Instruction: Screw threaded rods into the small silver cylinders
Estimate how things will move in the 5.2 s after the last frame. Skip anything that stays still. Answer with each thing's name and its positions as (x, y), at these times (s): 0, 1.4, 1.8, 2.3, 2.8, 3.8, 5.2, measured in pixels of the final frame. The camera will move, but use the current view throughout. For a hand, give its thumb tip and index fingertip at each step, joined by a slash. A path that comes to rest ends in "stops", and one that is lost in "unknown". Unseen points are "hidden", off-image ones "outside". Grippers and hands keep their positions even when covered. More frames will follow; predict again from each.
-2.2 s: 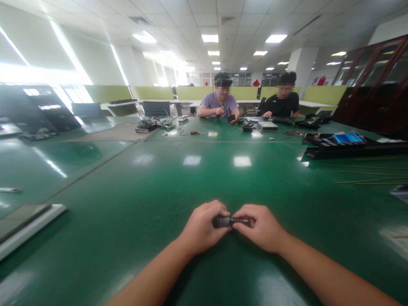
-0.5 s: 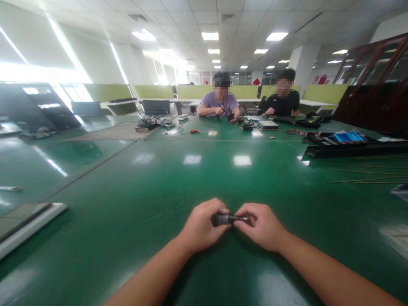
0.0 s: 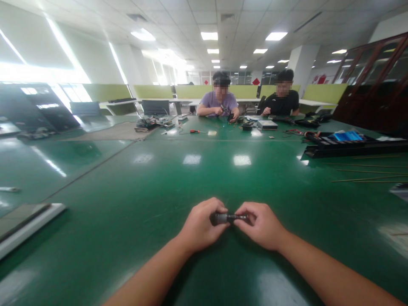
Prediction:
left hand: (226, 223)/(225, 217) (223, 220)/(223, 213) (222, 219)/(223, 212) stops

